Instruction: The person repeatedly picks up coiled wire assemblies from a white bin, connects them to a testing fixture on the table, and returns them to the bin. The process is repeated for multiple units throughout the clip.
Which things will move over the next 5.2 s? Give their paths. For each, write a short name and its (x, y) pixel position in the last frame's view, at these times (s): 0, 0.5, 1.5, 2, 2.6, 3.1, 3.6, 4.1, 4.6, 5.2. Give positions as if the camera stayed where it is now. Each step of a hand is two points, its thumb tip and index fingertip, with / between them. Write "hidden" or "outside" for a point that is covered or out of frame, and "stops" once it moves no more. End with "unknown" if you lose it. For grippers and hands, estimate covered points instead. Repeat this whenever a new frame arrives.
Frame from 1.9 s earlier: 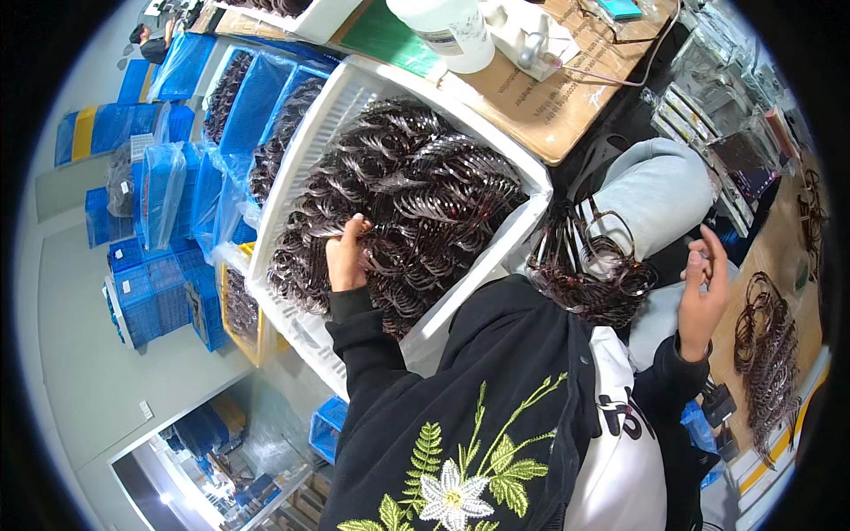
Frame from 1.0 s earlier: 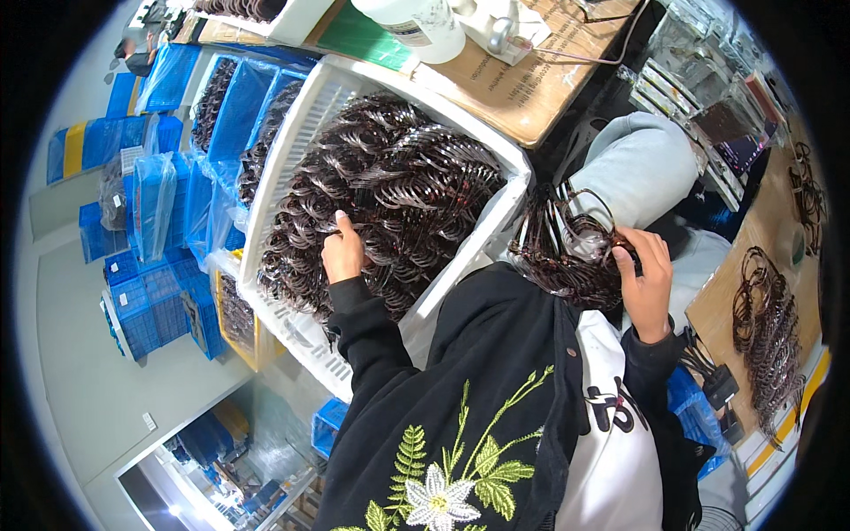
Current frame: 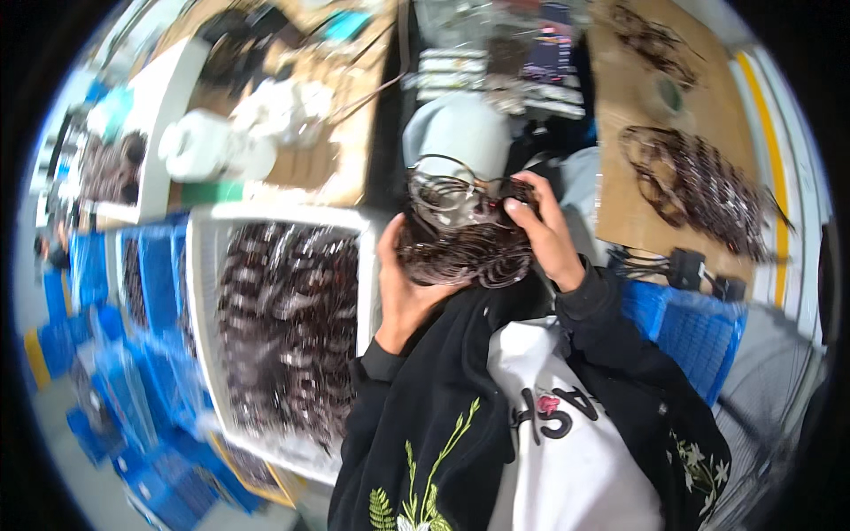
large bundle of brown eyeglass frames: (465, 236) (469, 187) (469, 205) (484, 183) stops
stack of brown eyeglass frames: hidden hidden hidden hidden (380, 102) (324, 129) (331, 90) (391, 51) (361, 109) (330, 109)
brown eyeglass frame: hidden (471, 136) outside (467, 102) hidden hidden hidden hidden hidden hidden
brown eyeglass frame: hidden hidden hidden hidden (475, 170) (593, 80) outside (442, 78) hidden hidden
brown eyeglass frame: hidden hidden hidden hidden hidden hidden hidden hidden (477, 163) outside
left hand: (468, 283)/(398, 219) (433, 210)/(398, 153) (447, 147)/(443, 137) (494, 130)/(435, 49) (429, 137)/(406, 84) (338, 147)/(310, 108) (322, 92)/(323, 63) (462, 78)/(398, 18) (410, 106)/(366, 67) (351, 102)/(318, 76)
right hand: (511, 204)/(514, 182) (513, 137)/(517, 131) (556, 22)/(551, 13) (514, 99)/(519, 76) (512, 167)/(521, 166) (620, 60)/(614, 54) (551, 19)/(543, 15) (494, 103)/(497, 85) (520, 158)/(525, 150) (558, 13)/(546, 11)

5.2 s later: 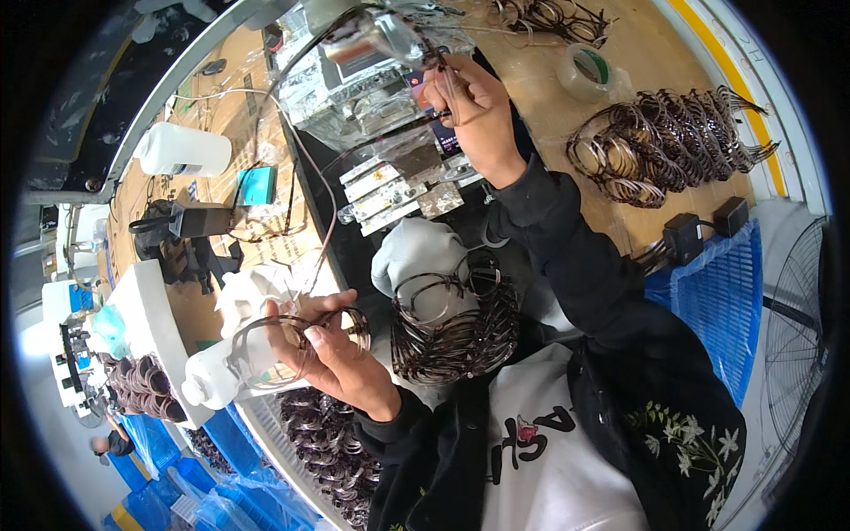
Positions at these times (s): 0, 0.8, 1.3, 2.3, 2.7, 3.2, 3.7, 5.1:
stack of brown eyeglass frames: (299, 340) (351, 321) (331, 332) (330, 305) (347, 325) (333, 337) (328, 320) (293, 344)
brown eyeglass frame: (405, 66) (393, 308) hidden hidden hidden hidden hidden hidden
brown eyeglass frame: (449, 287) (449, 274) (449, 267) (506, 276) hidden hidden hidden hidden
brown eyeglass frame: hidden hidden hidden hidden (445, 286) (462, 255) (402, 64) hidden
left hand: (311, 330)/(267, 305) (446, 318)/(310, 263) (342, 321)/(301, 287) (288, 378)/(333, 255) (416, 297)/(329, 266) (354, 326)/(291, 292) (358, 295)/(297, 272) (313, 315)/(243, 301)
right hand: (439, 73)/(426, 76) (438, 287)/(429, 272) (488, 246)/(487, 235) (498, 180)/(496, 173) (452, 267)/(446, 252) (489, 228)/(481, 216) (446, 68)/(425, 64) (503, 294)/(497, 290)

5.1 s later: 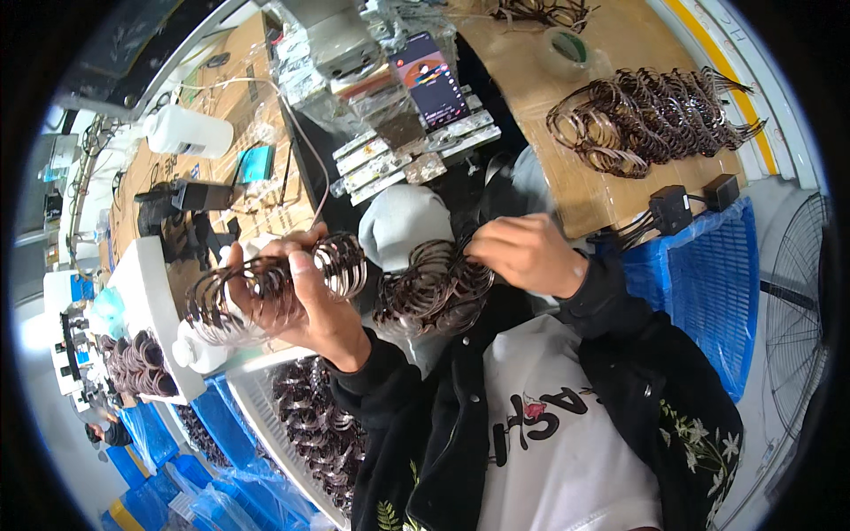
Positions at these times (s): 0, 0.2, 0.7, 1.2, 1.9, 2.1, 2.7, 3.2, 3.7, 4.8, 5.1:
stack of brown eyeglass frames: (276, 284) (266, 293) (271, 296) (277, 269) (306, 262) (283, 277) (279, 280) (292, 263) (307, 295) (370, 483) (374, 475)
brown eyeglass frame: (449, 262) (455, 264) (395, 32) (370, 58) hidden hidden hidden hidden hidden hidden hidden
brown eyeglass frame: hidden hidden hidden hidden hidden (450, 261) (408, 33) (387, 55) (368, 258) hidden hidden
left hand: (296, 253)/(234, 245) (279, 264)/(224, 260) (279, 280)/(232, 267) (250, 271)/(244, 240) (355, 228)/(261, 213) (290, 255)/(231, 246) (304, 258)/(240, 252) (300, 257)/(254, 233) (361, 359)/(275, 218) (382, 470)/(376, 469) (391, 465)/(386, 464)
right hand: (486, 254)/(478, 248) (493, 250)/(479, 242) (434, 49)/(423, 39) (426, 63)/(417, 47) (434, 222)/(422, 193) (483, 260)/(474, 245) (446, 50)/(440, 53) (430, 59)/(418, 56) (457, 206)/(446, 193) (488, 200)/(466, 179) (480, 209)/(466, 196)

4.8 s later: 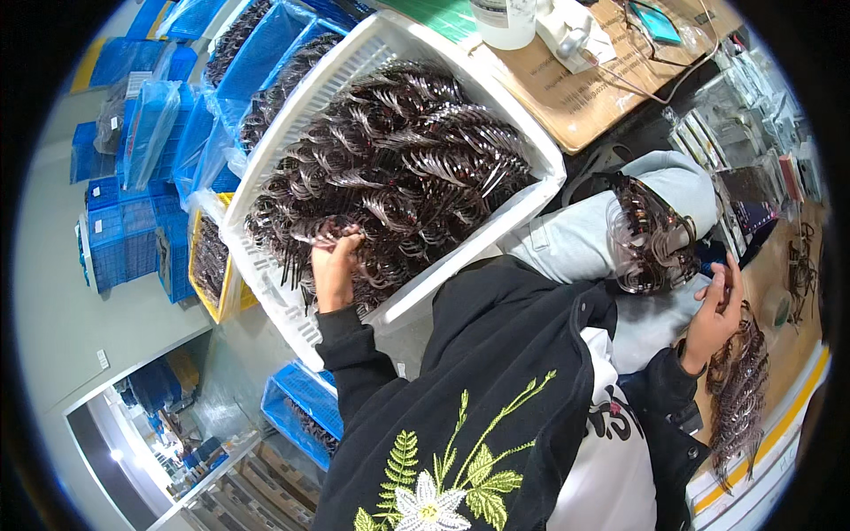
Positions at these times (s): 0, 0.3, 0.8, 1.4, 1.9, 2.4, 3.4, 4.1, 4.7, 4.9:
large bundle of brown eyeglass frames: (651, 239) (651, 239) (651, 239) (651, 239) (665, 254) (687, 243) (720, 257) stops
stack of brown eyeglass frames: hidden hidden hidden hidden hidden hidden hidden (756, 131) (696, 103) (699, 119)
brown eyeglass frame: hidden hidden hidden hidden hidden (700, 237) (791, 179) hidden hidden hidden
brown eyeglass frame: hidden hidden hidden hidden hidden hidden (700, 221) (705, 224) (793, 181) (791, 183)
left hand: (352, 237)/(349, 229) (360, 243)/(357, 237) (357, 255)/(340, 250) (320, 253)/(299, 241) (652, 253)/(672, 185) (672, 219)/(668, 150) (678, 165)/(680, 136) (748, 152)/(760, 115) (694, 81)/(697, 73) (696, 69)/(707, 84)
right hand: (718, 274)/(727, 251) (709, 267)/(709, 250) (694, 266)/(697, 253) (686, 271)/(698, 257) (699, 278)/(703, 271) (722, 266)/(725, 265) (785, 203)/(781, 193) (731, 247)/(730, 238) (790, 211)/(783, 197) (787, 212)/(785, 200)

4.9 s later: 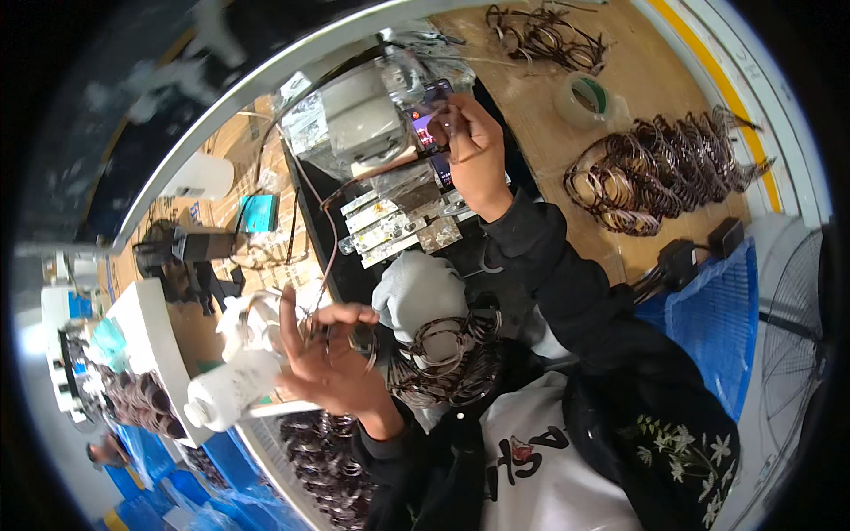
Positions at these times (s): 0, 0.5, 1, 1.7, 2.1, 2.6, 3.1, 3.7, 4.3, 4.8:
stack of brown eyeglass frames: (316, 348) (342, 334) (279, 356) (293, 339) (326, 317) (288, 345) (279, 347) (320, 325) (291, 371) (297, 370)
brown eyeglass frame: (405, 100) (349, 320) hidden hidden hidden hidden hidden hidden hidden hidden
brown eyeglass frame: hidden hidden (468, 332) (408, 94) (378, 298) hidden hidden hidden hidden hidden
brown eyeglass frame: hidden hidden hidden (444, 341) (443, 335) (443, 330) (393, 96) (385, 317) hidden hidden
brown eyeglass frame: hidden hidden hidden hidden hidden hidden (446, 336) (470, 293) (493, 247) (399, 93)
left hand: (265, 385)/(286, 285) (408, 318)/(314, 278) (289, 345)/(259, 311) (296, 362)/(287, 290) (385, 318)/(314, 265) (314, 321)/(257, 299) (330, 323)/(272, 303) (393, 347)/(322, 274) (307, 349)/(259, 327) (305, 356)/(273, 321)
right hand: (447, 111)/(433, 111) (453, 298)/(447, 281) (517, 276)/(518, 274) (453, 107)/(438, 107) (440, 262)/(430, 249) (484, 296)/(483, 287) (441, 112)/(432, 105) (444, 282)/(432, 270) (514, 204)/(507, 191) (435, 111)/(424, 112)

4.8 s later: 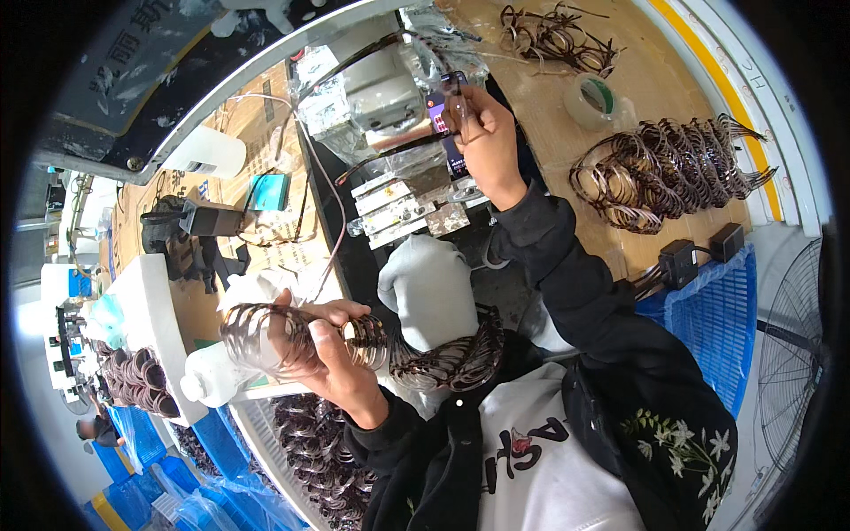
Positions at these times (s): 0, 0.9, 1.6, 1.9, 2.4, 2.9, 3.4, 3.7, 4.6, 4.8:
stack of brown eyeglass frames: (303, 340) (314, 358) (286, 351) (306, 341) (339, 321) (362, 313) (306, 411) outside (387, 528) (392, 522)
brown eyeglass frame: hidden (458, 355) (499, 322) (427, 74) (422, 91) (407, 311) hidden hidden hidden hidden
left hand: (313, 325)/(281, 291) (351, 329)/(287, 311) (296, 331)/(258, 318) (330, 325)/(278, 300) (325, 320)/(329, 264) (267, 372)/(352, 251) (409, 392)/(334, 373) outside (389, 521)/(398, 521) (390, 526)/(404, 523)
right hand: (451, 100)/(440, 100) (476, 368)/(476, 349) (545, 241)/(543, 227) (473, 98)/(462, 87) (477, 111)/(468, 95) (482, 299)/(473, 286) (450, 360)/(403, 358) (476, 314)/(450, 300) (490, 325)/(478, 299) (490, 341)/(474, 305)

